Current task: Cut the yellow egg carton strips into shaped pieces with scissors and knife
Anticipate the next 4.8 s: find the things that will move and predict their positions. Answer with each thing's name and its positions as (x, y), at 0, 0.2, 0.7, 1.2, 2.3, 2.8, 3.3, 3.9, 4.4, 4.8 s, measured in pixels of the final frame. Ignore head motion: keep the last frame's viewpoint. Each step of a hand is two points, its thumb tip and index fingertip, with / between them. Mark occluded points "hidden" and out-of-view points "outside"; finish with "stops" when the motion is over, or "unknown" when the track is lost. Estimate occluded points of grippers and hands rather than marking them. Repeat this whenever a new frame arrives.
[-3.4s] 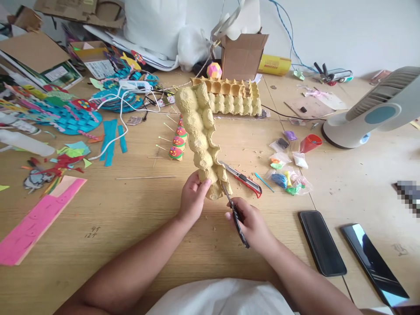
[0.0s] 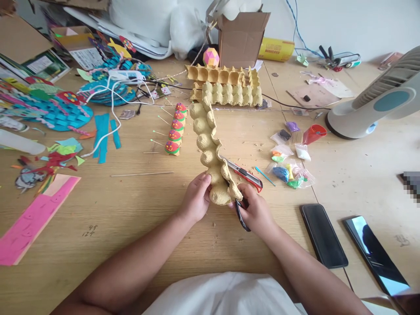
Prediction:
yellow egg carton strip: (212, 149) (213, 156) (215, 168) (215, 167) (209, 164) (204, 165) (204, 169) (207, 163) (233, 159) (237, 158)
black-handled scissors: (239, 208) (239, 209) (238, 213) (238, 212) (239, 214) (239, 211) (237, 211) (243, 207) (253, 191) (251, 191)
left hand: (209, 174)/(217, 176) (209, 173)/(219, 174) (208, 170)/(221, 171) (208, 169)/(219, 167) (202, 168)/(211, 169) (207, 180)/(213, 166) (210, 184)/(215, 169) (198, 169)/(206, 169) (225, 196)/(229, 177) (229, 195)/(229, 176)
right hand: (230, 203)/(234, 193) (229, 204)/(232, 193) (226, 208)/(229, 199) (225, 207)/(229, 202) (227, 213)/(229, 205) (229, 217)/(229, 204) (228, 217)/(228, 203) (234, 211)/(233, 198) (237, 199)/(243, 186) (234, 199)/(241, 186)

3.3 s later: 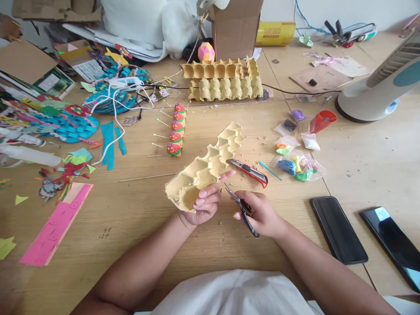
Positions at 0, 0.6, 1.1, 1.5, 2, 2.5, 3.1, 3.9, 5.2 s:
yellow egg carton strip: (205, 168) (207, 162) (233, 155) (238, 155) (237, 159) (236, 158) (235, 159) (236, 167) (206, 142)
black-handled scissors: (241, 208) (247, 204) (256, 188) (255, 188) (256, 188) (255, 188) (259, 188) (263, 188) (245, 208)
left hand: (212, 183)/(217, 168) (199, 168)/(208, 168) (227, 194)/(230, 174) (233, 193)/(232, 173) (233, 193)/(232, 174) (232, 192)/(231, 174) (233, 193)/(232, 176) (231, 194)/(233, 175) (214, 174)/(215, 169)
right hand: (232, 215)/(232, 201) (238, 209)/(237, 196) (240, 197)/(246, 182) (238, 197)/(244, 183) (242, 194)/(245, 184) (238, 196)/(244, 184) (244, 194)/(246, 183) (246, 192)/(248, 183) (236, 210)/(238, 196)

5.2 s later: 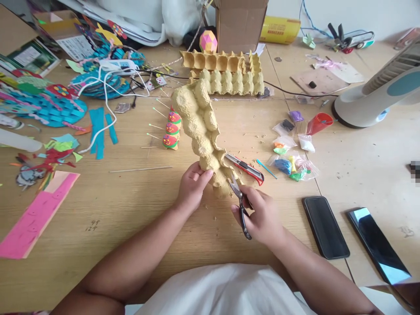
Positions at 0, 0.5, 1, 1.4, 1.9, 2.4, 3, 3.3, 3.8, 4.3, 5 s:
yellow egg carton strip: (205, 136) (192, 132) (201, 141) (204, 141) (204, 137) (205, 135) (204, 133) (202, 138) (204, 139) (206, 141) (208, 143)
left hand: (212, 169)/(213, 164) (208, 169)/(208, 163) (211, 171)/(214, 167) (211, 169)/(214, 168) (216, 174)/(216, 171) (214, 173)/(214, 171) (214, 168)/(212, 171) stops
right hand: (232, 205)/(235, 192) (229, 199)/(234, 201) (229, 196)/(234, 198) (230, 198)/(239, 202) (229, 197)/(237, 202) (228, 196)/(235, 200) (226, 193)/(237, 199) (225, 195)/(236, 199) (228, 197)/(233, 195) (229, 197)/(235, 196) (226, 198)/(231, 194)

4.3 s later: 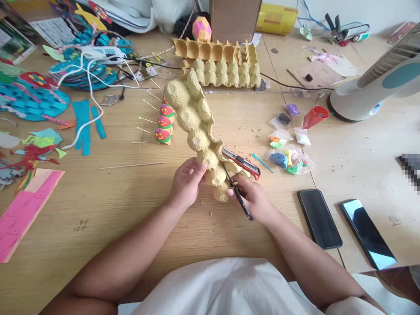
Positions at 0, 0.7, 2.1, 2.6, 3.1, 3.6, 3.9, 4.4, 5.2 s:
yellow egg carton strip: (200, 134) (202, 136) (225, 164) (226, 161) (225, 162) (225, 165) (226, 166) (226, 167) (217, 160)
black-handled scissors: (237, 193) (234, 195) (258, 176) (250, 179) (250, 179) (251, 179) (251, 179) (254, 176) (255, 170)
left hand: (204, 165)/(205, 168) (204, 162)/(205, 167) (218, 173)/(213, 180) (223, 178)/(221, 169) (227, 182)/(224, 170) (227, 180)/(226, 171) (226, 180)/(226, 171) (225, 179)/(225, 171) (217, 170)/(217, 166)
right hand: (225, 192)/(232, 191) (222, 193)/(227, 189) (236, 186)/(249, 172) (231, 186)/(240, 173) (232, 185)/(240, 174) (233, 183)/(241, 173) (233, 183)/(241, 173) (235, 180)/(244, 172) (246, 173)/(250, 164)

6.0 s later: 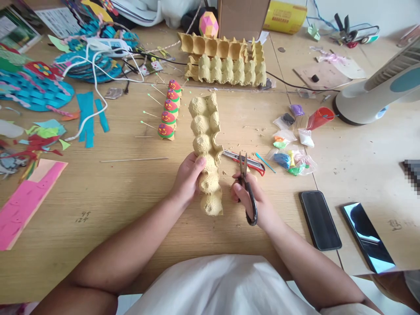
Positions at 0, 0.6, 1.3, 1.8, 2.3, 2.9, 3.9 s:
yellow egg carton strip: (208, 152) (209, 150) (215, 140) (216, 138) (215, 139) (211, 150) (214, 145)
black-handled scissors: (245, 186) (242, 192) (237, 198) (239, 198) (237, 196) (241, 194) (241, 198)
small yellow egg carton scrap: (249, 183) (258, 178) stops
left hand: (206, 156)/(210, 156) (212, 161)/(210, 155) (224, 178)/(214, 161) (225, 176)/(215, 162) (224, 176)/(214, 163) (223, 172)/(214, 156) (226, 181)/(213, 164)
right hand: (235, 182)/(234, 178) (228, 195)/(230, 182) (225, 198)/(228, 190) (227, 195)/(231, 193) (225, 197)/(230, 189) (228, 193)/(232, 191) (227, 197)/(235, 192)

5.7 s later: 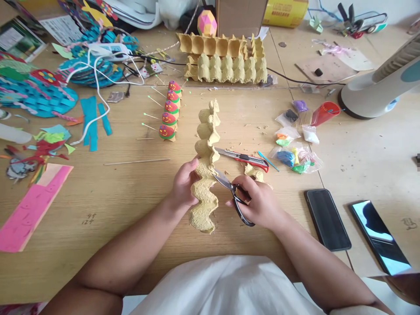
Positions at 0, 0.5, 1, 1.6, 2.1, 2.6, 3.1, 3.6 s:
right hand: (227, 201)/(232, 188) (229, 199)/(233, 186) (229, 197)/(234, 187) (228, 196)/(234, 186) (228, 196)/(233, 187) (230, 196)/(234, 188) (228, 197)/(234, 186) (233, 195)/(235, 187)

